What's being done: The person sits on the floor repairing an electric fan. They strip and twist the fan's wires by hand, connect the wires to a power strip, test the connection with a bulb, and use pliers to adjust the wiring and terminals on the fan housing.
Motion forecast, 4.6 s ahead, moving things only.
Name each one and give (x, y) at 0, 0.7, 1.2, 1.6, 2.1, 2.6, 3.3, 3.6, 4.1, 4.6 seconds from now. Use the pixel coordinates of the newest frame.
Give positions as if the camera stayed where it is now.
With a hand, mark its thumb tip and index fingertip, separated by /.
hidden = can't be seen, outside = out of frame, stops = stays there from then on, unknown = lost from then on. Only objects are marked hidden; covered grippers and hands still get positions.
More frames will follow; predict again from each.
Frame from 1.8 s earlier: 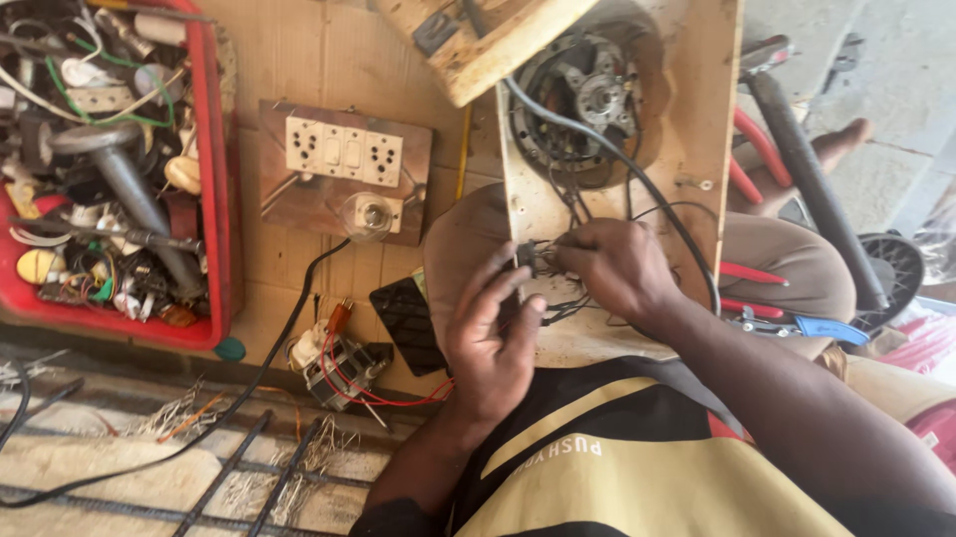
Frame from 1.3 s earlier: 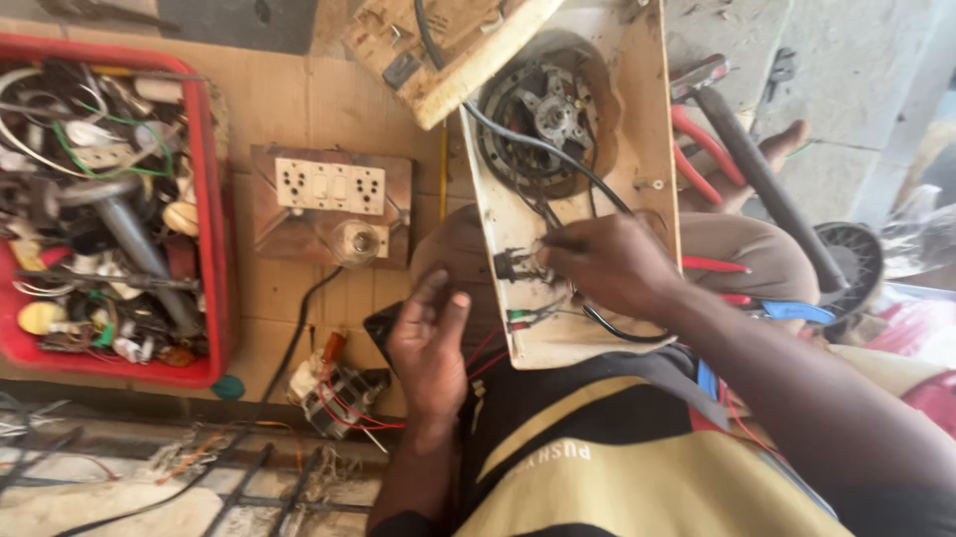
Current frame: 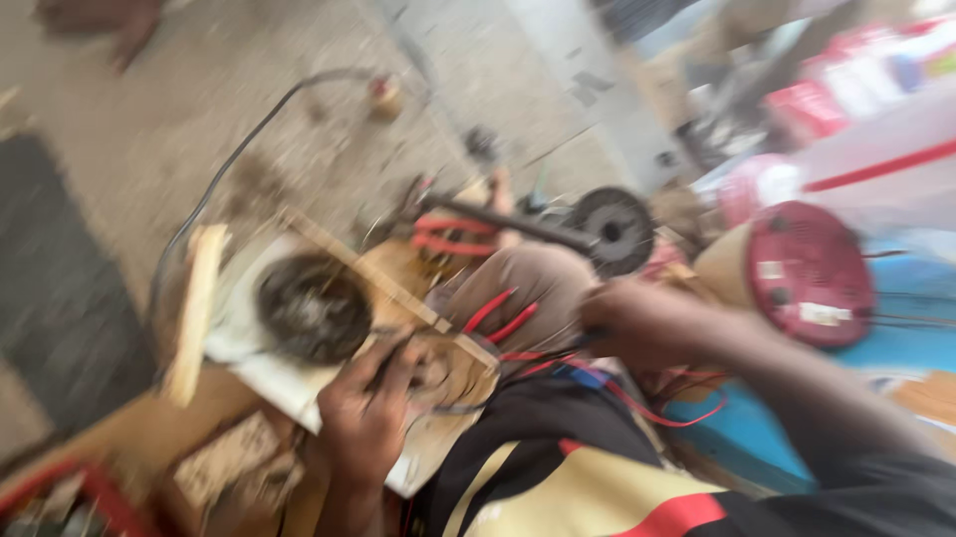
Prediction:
blue-handled wire stripper: (597, 376) (562, 313) (568, 260) (461, 313) (453, 315) (454, 314) (450, 315) (482, 302) (542, 305) (420, 411)
left hand: (414, 353)/(411, 332) (433, 342)/(441, 325) (440, 314)/(450, 299) (431, 304)/(436, 285) (436, 302)/(437, 283) (437, 305)/(440, 285) (476, 308)/(436, 300) (468, 286)/(436, 309) (429, 291)/(430, 275) (384, 494)/(394, 466)
right hand: (590, 353)/(600, 340) (573, 328)/(542, 282) (573, 299)/(562, 250) (491, 341)/(458, 264) (493, 340)/(460, 261) (502, 318)/(468, 269) (495, 315)/(475, 261) (501, 303)/(499, 262) (553, 344)/(571, 255) (467, 292)/(448, 280)

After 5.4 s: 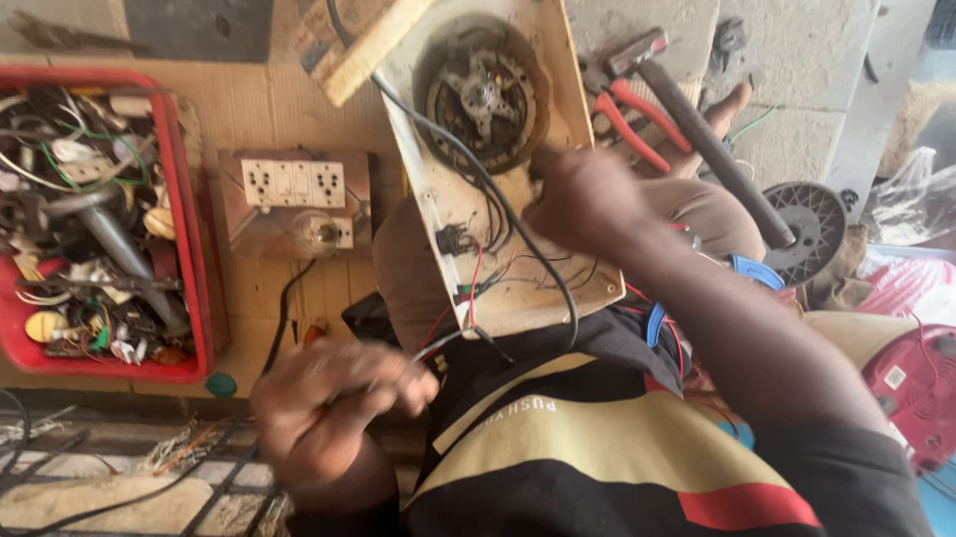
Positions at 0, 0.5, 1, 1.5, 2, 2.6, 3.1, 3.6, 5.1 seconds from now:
thin black motor wire: (558, 153) (550, 135) (559, 134) (558, 127) (556, 126) (554, 132) stops
left hand: (380, 391)/(387, 362) (583, 169)/(584, 154) (609, 183)/(608, 167) (623, 186)/(625, 175) (605, 174)/(612, 178) (588, 167)/(593, 171) (585, 167)/(592, 168) (586, 163)/(590, 164) (594, 159)/(600, 155)
right hand: (543, 200)/(541, 177) (644, 194)/(632, 172) (640, 189)/(633, 171) (643, 174)/(642, 163) (623, 178)/(660, 149) (601, 191)/(611, 159) (619, 185)/(635, 147) (627, 171)/(612, 166) (624, 158)/(607, 167)

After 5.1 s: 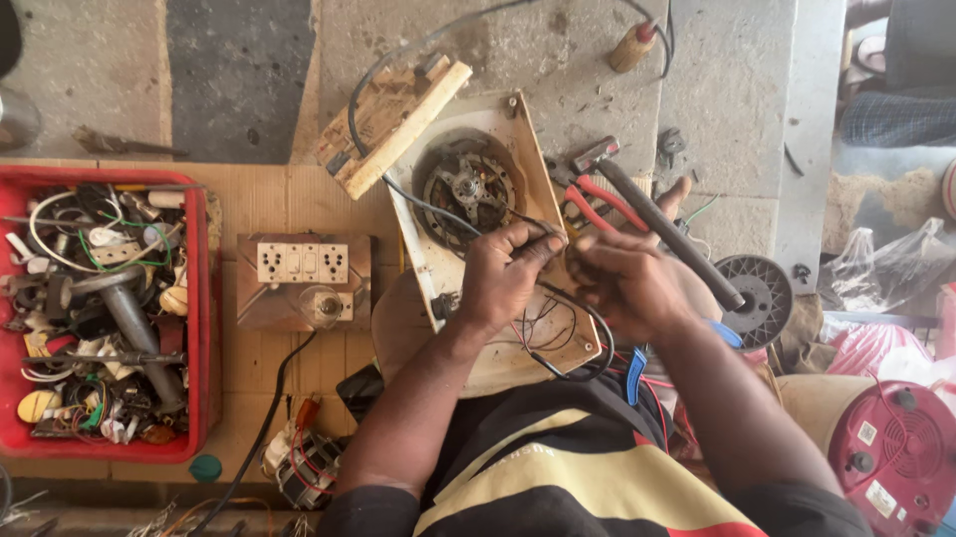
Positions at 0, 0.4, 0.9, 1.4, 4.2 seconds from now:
cream plastic motor housing: (484, 239) (484, 239) (481, 250) (500, 216) (569, 110)
dirty beige vented base cover: (390, 122) (390, 122) (379, 141) (370, 124) (379, 141)
long dark power cord: (426, 33) (441, 28) (464, 31) outside (274, 65)
thin black motor wire: (527, 219) (574, 56) stops
left hand: (564, 239)/(568, 236) (406, 261)/(392, 241) (406, 277)/(412, 317) (442, 208)/(427, 219) (259, 317)/(258, 280)
right hand: (590, 239)/(577, 246) (696, 126)/(688, 128) (693, 60)/(666, 66) outside (563, 292)/(546, 283)

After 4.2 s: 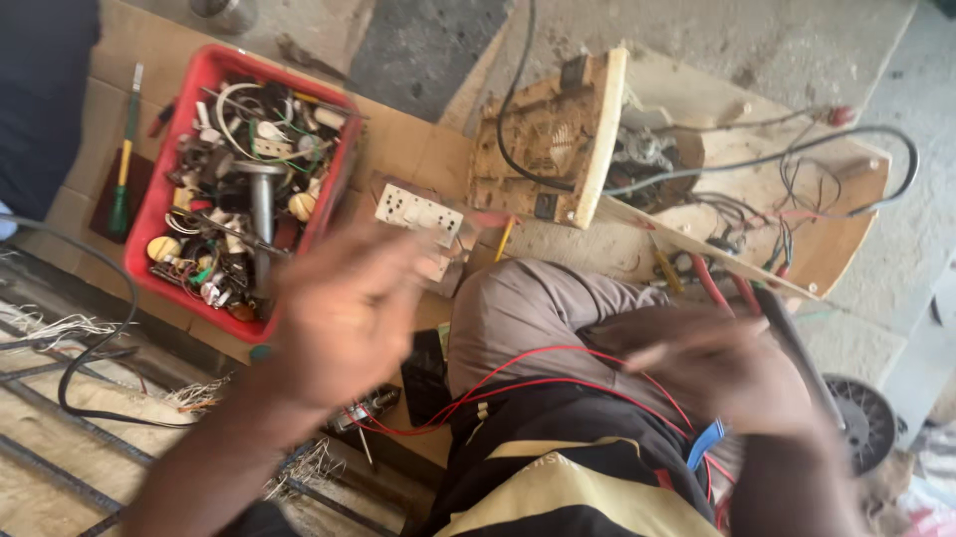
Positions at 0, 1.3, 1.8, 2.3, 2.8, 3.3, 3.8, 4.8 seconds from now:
long dark power cord: (526, 52) (369, 98) (370, 97) (373, 95) (372, 101) (369, 87) (209, 138) (260, 129)
left hand: (412, 257)/(429, 226) (544, 269)/(551, 277) (556, 273)/(566, 283) (551, 285)/(560, 288) (534, 302)/(536, 311) (460, 296)/(458, 276) (337, 241)/(340, 236) (356, 216)/(353, 221)
right hand: (662, 344)/(645, 329) (585, 293)/(593, 264) (575, 292)/(577, 271) (602, 288)/(583, 280) (577, 286)/(550, 293) (533, 253)/(528, 258) (610, 339)/(598, 302) (811, 371)/(798, 340)

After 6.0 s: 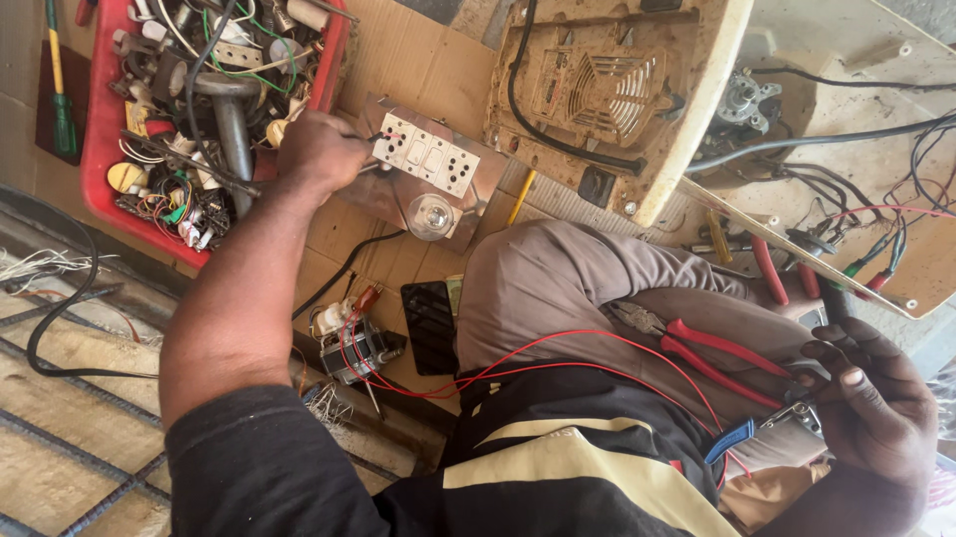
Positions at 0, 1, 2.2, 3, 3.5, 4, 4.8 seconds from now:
long dark power cord: (217, 33) outside (233, 16) (296, 26) stops
left hand: (367, 152)/(360, 149) (389, 214)/(415, 233) (401, 253)/(408, 241) (348, 149)/(344, 152) (343, 150)/(339, 150) (349, 151)/(350, 153) (376, 158)/(373, 155)
right hand: (855, 374)/(852, 340) (525, 174)/(501, 143) (484, 198)/(496, 178) (919, 397)/(917, 367) (904, 385)/(902, 364) (901, 383)/(896, 361) (897, 381)/(893, 359)

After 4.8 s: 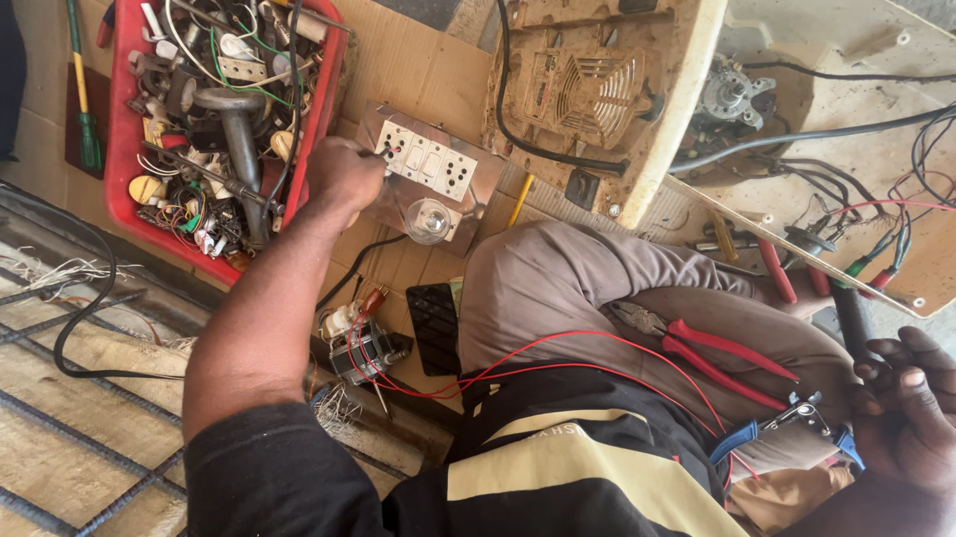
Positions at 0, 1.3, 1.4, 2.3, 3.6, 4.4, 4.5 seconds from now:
long dark power cord: (294, 37) (282, 39) (282, 42) (287, 35) (280, 52) (264, 35) (263, 22)
left hand: (377, 164)/(375, 161) (360, 155)/(366, 155) (365, 157)/(364, 156) (365, 151)/(353, 153) (378, 217)/(382, 206) (521, 275)/(514, 267) (531, 272)/(524, 261)
right hand: (914, 381)/(910, 358) (890, 378)/(894, 352) (880, 376)/(884, 351) (876, 375)/(877, 351) (800, 407)/(778, 389) (559, 252)/(553, 254) (571, 254)/(562, 256)

